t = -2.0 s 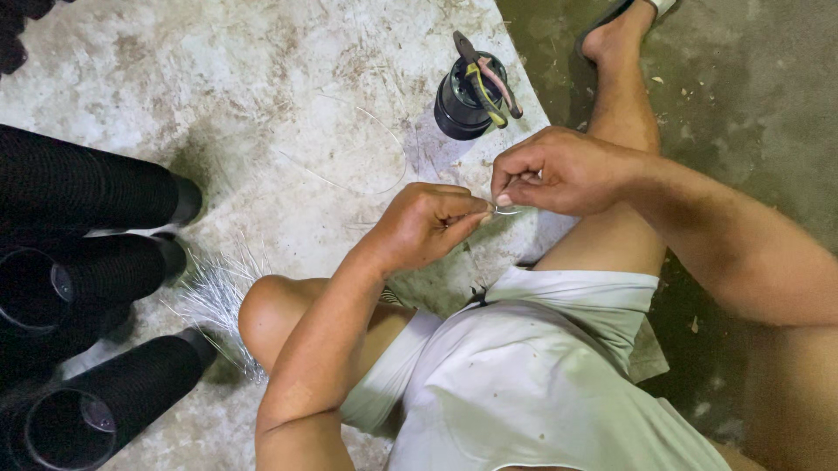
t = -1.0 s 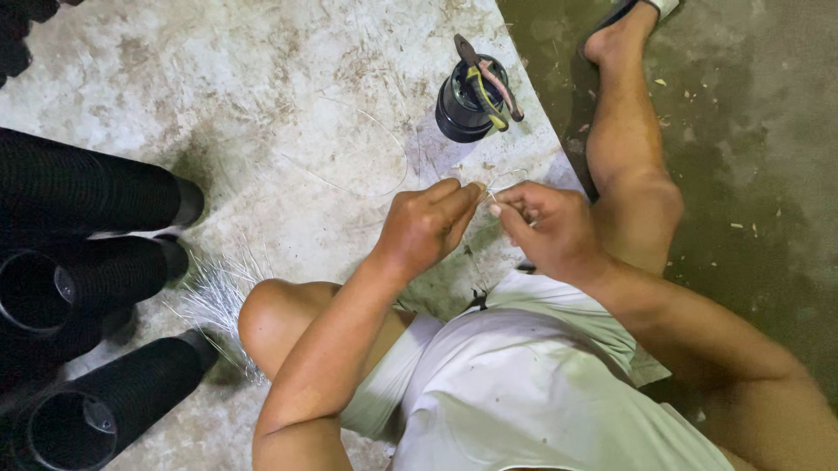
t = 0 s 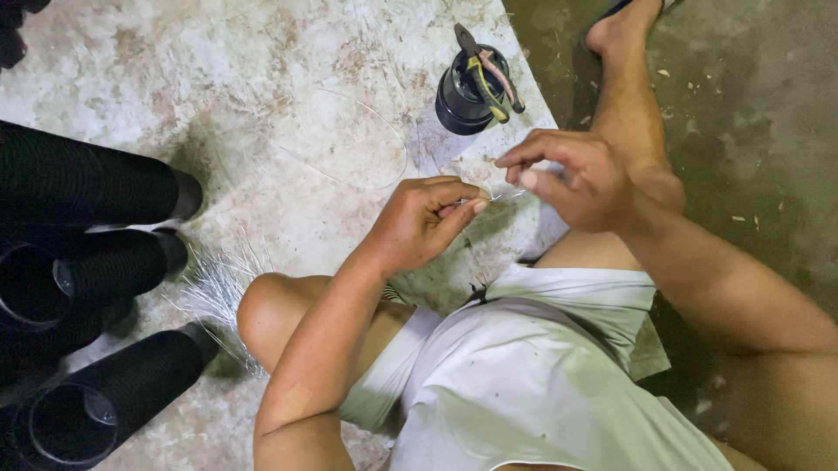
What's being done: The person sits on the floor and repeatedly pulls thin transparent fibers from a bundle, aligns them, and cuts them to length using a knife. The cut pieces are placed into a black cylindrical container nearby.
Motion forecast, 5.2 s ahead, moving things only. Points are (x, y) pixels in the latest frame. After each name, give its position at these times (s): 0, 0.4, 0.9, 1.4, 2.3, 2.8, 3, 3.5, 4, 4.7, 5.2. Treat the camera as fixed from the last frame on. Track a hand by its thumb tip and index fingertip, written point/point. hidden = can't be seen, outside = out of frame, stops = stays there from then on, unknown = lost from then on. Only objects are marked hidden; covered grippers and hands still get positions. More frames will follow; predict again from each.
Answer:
bunch of thin silver wires twisted at one end: (487, 198) (481, 201) (489, 213) (485, 208) (492, 211) (448, 218) (450, 214) (489, 214) (487, 165) (418, 140) (430, 105)
left hand: (478, 208)/(480, 201) (478, 208)/(473, 208) (482, 224)/(478, 220) (482, 213)/(479, 214) (491, 218)/(489, 214) (481, 239)/(490, 228) (485, 233)/(492, 221) (495, 218)/(498, 216) (468, 181)/(466, 162) (425, 148)/(430, 147) (426, 148)/(431, 146)
right hand: (526, 188)/(513, 171) (498, 207)/(497, 193) (505, 225)/(508, 217) (517, 232)/(506, 206) (509, 211)/(514, 209) (512, 218)/(512, 224) (519, 202)/(512, 212) (541, 217)/(556, 216) (554, 188)/(563, 190) (483, 133)/(502, 89) (500, 106)/(517, 78)

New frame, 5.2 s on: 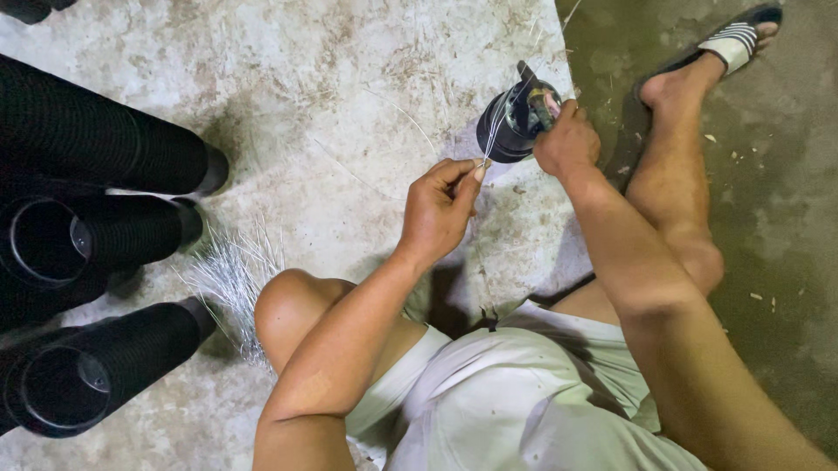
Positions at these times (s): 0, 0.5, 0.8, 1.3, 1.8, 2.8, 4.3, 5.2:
pliers with yellow and pink handles: (540, 97) (544, 192) (541, 221) (537, 230) (539, 237) stops
bunch of thin silver wires twisted at one end: (494, 131) (493, 122) (539, 95) (548, 105) (558, 112) (573, 114) (556, 111) (573, 121)
left hand: (481, 173)/(485, 170) (474, 171)/(484, 175) (486, 185)/(487, 195) (488, 193)/(490, 200) (491, 199)/(494, 205) (493, 199)/(490, 193) (496, 193)/(500, 200) (495, 198)/(506, 208)
right hand: (544, 135)/(567, 110) (549, 228)/(539, 217) (544, 252)/(534, 235) (540, 257)/(532, 242) (539, 264)/(528, 244) (544, 264)/(529, 243) (540, 263)/(528, 248) (541, 255)/(533, 238)

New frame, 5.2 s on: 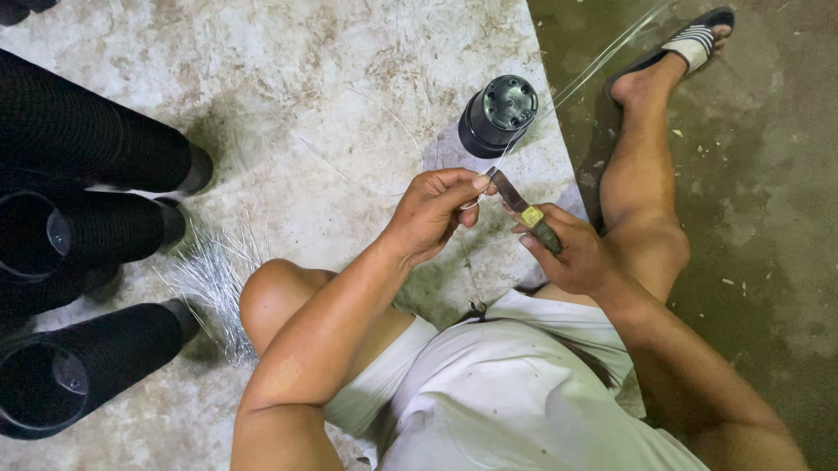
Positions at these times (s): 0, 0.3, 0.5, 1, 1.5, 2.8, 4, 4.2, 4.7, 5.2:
pliers with yellow and pink handles: (528, 212) (529, 212) (530, 210) (528, 205) (523, 206) (530, 141) (511, 102) stops
bunch of thin silver wires twisted at one end: (550, 107) (554, 114) (552, 106) (547, 98) (547, 101) (520, 91) (488, 111) (490, 110) (417, 116) (426, 121)
left hand: (480, 182)/(490, 193) (479, 184)/(491, 196) (481, 182)/(492, 194) (492, 188)/(481, 169) (476, 185)/(476, 172) (473, 169)/(485, 168) (479, 176)/(490, 170) (481, 182)/(488, 172) (474, 171)/(478, 163) (476, 167)/(483, 180)
right hand: (525, 239)/(516, 222) (524, 233)/(518, 219) (526, 231)/(524, 218) (528, 230)/(527, 223) (526, 233)/(526, 231) (530, 170)/(541, 168) (490, 178)/(488, 181) (497, 180)/(494, 187) (485, 207)/(493, 205) (491, 211)/(500, 217)

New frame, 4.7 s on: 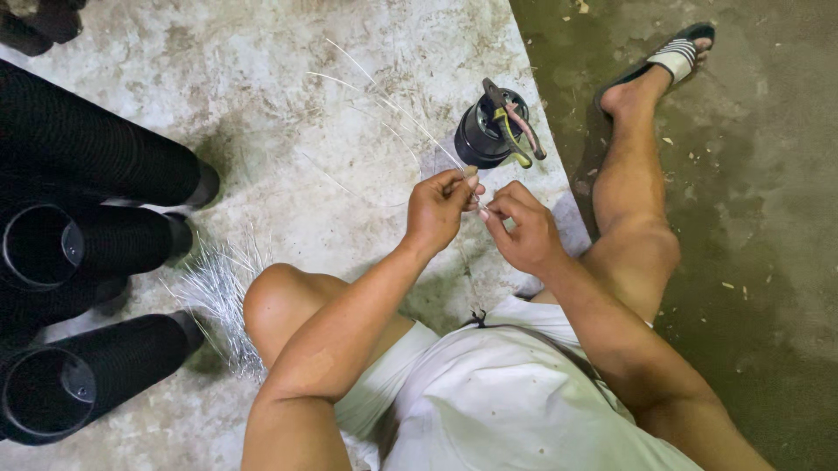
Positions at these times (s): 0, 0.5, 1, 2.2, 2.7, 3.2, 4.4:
bunch of thin silver wires twisted at one end: (419, 130) (428, 134) (448, 140) (225, 307) hidden hidden hidden
left hand: (474, 181)/(477, 174) (475, 178)/(482, 191) (466, 173)/(473, 177) (256, 327)/(256, 325) (256, 256)/(232, 237) (400, 146)/(377, 113) (406, 186)/(397, 150)

